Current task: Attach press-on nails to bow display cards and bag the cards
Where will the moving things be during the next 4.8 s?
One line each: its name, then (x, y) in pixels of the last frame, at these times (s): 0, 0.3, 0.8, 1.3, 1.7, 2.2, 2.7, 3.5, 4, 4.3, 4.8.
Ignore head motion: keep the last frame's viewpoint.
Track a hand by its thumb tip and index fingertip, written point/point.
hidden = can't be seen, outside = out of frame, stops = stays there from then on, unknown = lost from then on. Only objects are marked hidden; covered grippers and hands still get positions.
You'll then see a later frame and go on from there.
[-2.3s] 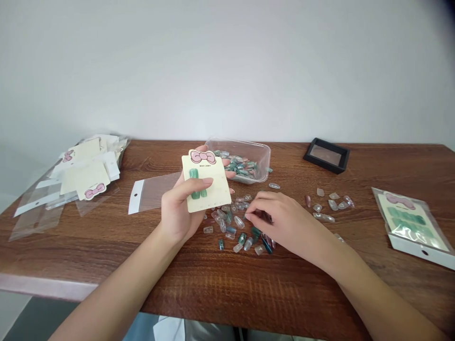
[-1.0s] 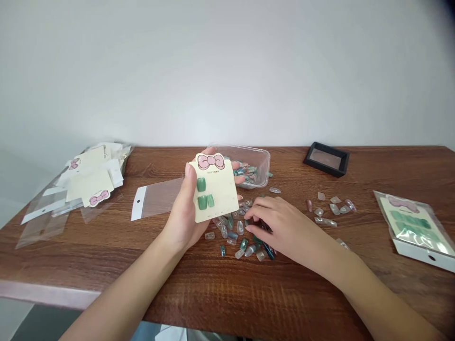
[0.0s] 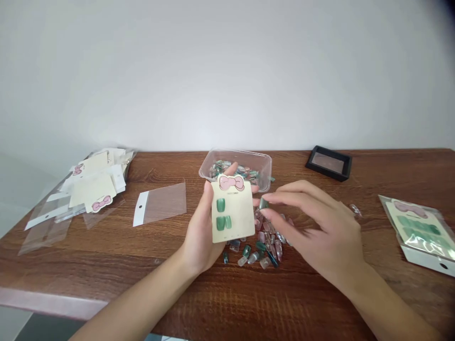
cream display card with pink bow: (232, 209) (243, 223) (244, 225) (244, 225) (205, 186) (209, 190) (206, 189) (202, 186) (204, 186) (204, 186) (208, 190)
green press-on nail: (263, 203) (248, 221) (244, 221) (244, 221) (197, 180) hidden hidden hidden hidden hidden hidden
left hand: (209, 178)/(233, 165) (224, 189)/(250, 178) (228, 190)/(256, 180) (229, 190)/(259, 184) (212, 179)/(199, 147) (212, 179)/(207, 152) (211, 178)/(206, 151) (206, 177)/(203, 150) (207, 177)/(204, 150) (207, 177)/(205, 150) (210, 177)/(211, 152)
right hand: (269, 206)/(265, 202) (256, 221)/(251, 220) (254, 223)/(247, 220) (251, 222)/(246, 219) (259, 210)/(251, 211) (233, 231)/(231, 223) (235, 228)/(229, 223) (240, 236)/(234, 241) (223, 272)/(219, 282) (219, 274)/(219, 277) (218, 272)/(210, 268)

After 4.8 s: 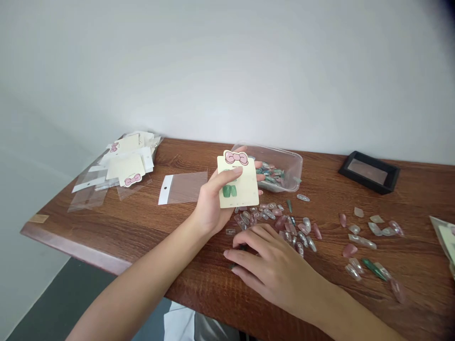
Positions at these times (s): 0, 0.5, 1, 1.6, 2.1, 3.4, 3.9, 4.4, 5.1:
cream display card with pink bow: (237, 180) (239, 179) (242, 183) (241, 182) (239, 181) (260, 209) (261, 210) (261, 206) (232, 180)
green press-on nail: hidden hidden (224, 270) (227, 265) (229, 261) (267, 224) (264, 223) (260, 218) (231, 187)
left hand: (244, 167)/(243, 143) (244, 167)/(243, 144) (243, 169)/(250, 145) (239, 166)/(250, 144) (240, 165)/(251, 142) (258, 174)/(268, 166) (259, 176)/(266, 167) (270, 184)/(268, 167) (238, 174)/(232, 144)
right hand: (236, 261)/(228, 255) (233, 262)/(223, 260) (230, 269)/(228, 264) (242, 258)/(231, 270) (235, 258)/(232, 261) (276, 225)/(270, 220) (274, 224)/(266, 218) (271, 224)/(272, 212) (237, 255)/(241, 253)

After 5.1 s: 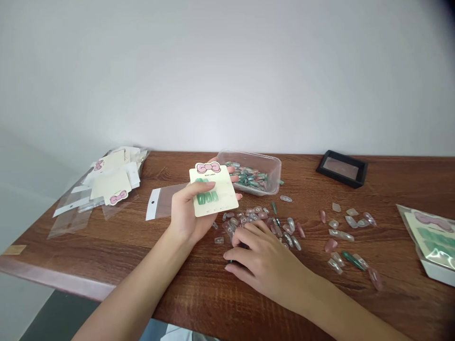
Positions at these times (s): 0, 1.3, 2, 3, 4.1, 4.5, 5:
cream display card with pink bow: (213, 189) (236, 209) (250, 223) (222, 195) (218, 193) stops
green press-on nail: hidden (233, 206) (246, 219) hidden hidden hidden hidden
green press-on nail: (215, 196) (238, 223) (251, 237) (225, 203) (221, 201) stops
green press-on nail: hidden (255, 227) (254, 220) (221, 185) hidden hidden (216, 186)
green press-on nail: hidden hidden hidden hidden (259, 245) (261, 243) (240, 264)
left hand: (217, 184)/(212, 154) (226, 177)/(252, 173) (241, 188)/(266, 188) (233, 186)/(223, 156) (225, 182)/(220, 157) (225, 181)/(217, 156) (221, 178)/(220, 157)
right hand: (227, 264)/(230, 262) (264, 227)/(258, 225) (260, 223)/(257, 217) (274, 209)/(268, 216) (268, 239)/(271, 247) (268, 232)/(251, 230) (252, 246)/(244, 252)

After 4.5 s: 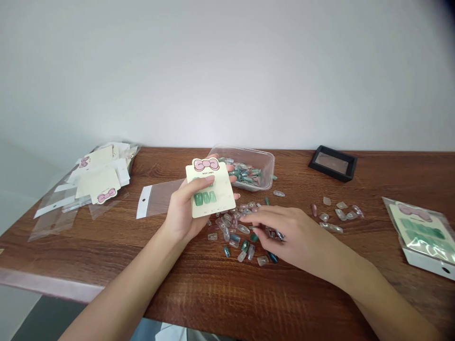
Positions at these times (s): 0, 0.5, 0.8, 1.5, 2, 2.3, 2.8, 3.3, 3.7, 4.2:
cream display card with pink bow: (210, 188) (210, 187) (210, 187) (211, 187) (232, 207) (240, 215) (241, 217) (232, 203) (218, 191) (217, 192)
green press-on nail: (213, 196) (212, 196) (212, 195) (213, 196) (233, 220) (241, 229) (241, 230) (233, 214) (221, 200) (220, 200)
green press-on nail: hidden (209, 182) (210, 181) (211, 182) (234, 204) (242, 212) hidden hidden hidden hidden
green press-on nail: (254, 238) (233, 259) (219, 274) (221, 276) (254, 217) (250, 216) (247, 215) (237, 195) hidden hidden
left hand: (217, 177)/(210, 151) (214, 173)/(213, 152) (208, 168)/(213, 150) (209, 169)/(216, 151) (235, 186)/(244, 172) (247, 196)/(258, 185) (251, 202)/(262, 194) (246, 197)/(242, 174) (228, 183)/(219, 157) (228, 183)/(221, 159)
right hand: (261, 227)/(244, 225) (245, 241)/(237, 248) (227, 272)/(230, 284) (221, 277)/(224, 279) (261, 217)/(255, 214) (256, 218)/(251, 213) (256, 217)/(250, 213) (271, 205)/(262, 206) (257, 233)/(256, 235) (257, 221)/(258, 228)

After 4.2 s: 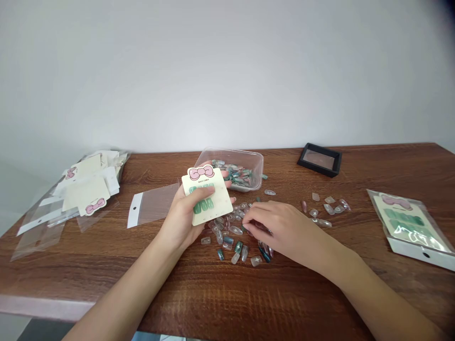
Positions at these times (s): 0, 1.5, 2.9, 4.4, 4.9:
cream display card with pink bow: (207, 195) (204, 194) (229, 218) (220, 203) (207, 195)
green press-on nail: (210, 204) (207, 203) (231, 229) (223, 212) (210, 202)
green press-on nail: hidden (248, 243) (244, 213) (231, 196) (215, 184)
left hand: (217, 186)/(209, 162) (215, 184)/(203, 158) (239, 203)/(233, 180) (233, 194)/(223, 173) (221, 185)/(215, 170)
right hand: (249, 221)/(250, 228) (252, 248)/(247, 244) (248, 218)/(247, 213) (271, 191)/(264, 182) (270, 203)/(268, 207)

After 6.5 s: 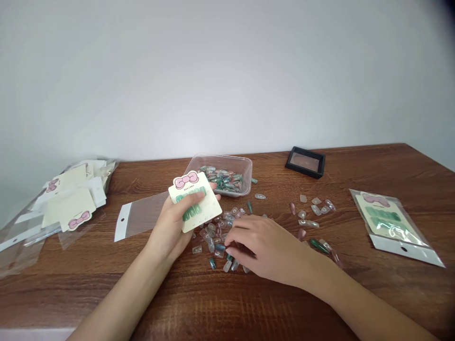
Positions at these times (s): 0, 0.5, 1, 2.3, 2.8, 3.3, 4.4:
cream display card with pink bow: (195, 202) (194, 203) (196, 204) (214, 222) (213, 216) (201, 205) (197, 205)
green press-on nail: hidden (187, 196) (188, 199) hidden (207, 212) (194, 200) (190, 197)
green press-on nail: (198, 209) (196, 209) (197, 213) (218, 232) hidden hidden (199, 211)
green press-on nail: hidden (193, 195) (194, 197) hidden (213, 210) (199, 198) (196, 195)
green press-on nail: hidden (198, 194) (200, 196) hidden (219, 208) (204, 196) (201, 194)
green press-on nail: (203, 190) (203, 192) (205, 196) (226, 214) (225, 207) (210, 195) (206, 194)
green press-on nail: hidden (213, 266) (215, 255) (225, 231) hidden hidden (205, 209)
left hand: (209, 192)/(203, 175) (193, 183)/(202, 178) (180, 177)/(205, 179) (224, 212)/(236, 204) (231, 222)/(235, 207) (220, 207)/(219, 189) (207, 199)/(206, 173)
right hand: (230, 246)/(232, 252) (215, 274)/(215, 264) (219, 256)/(217, 255) (229, 234)/(223, 230) (236, 227)/(228, 212) (257, 199)/(254, 201) (255, 220)/(253, 223)

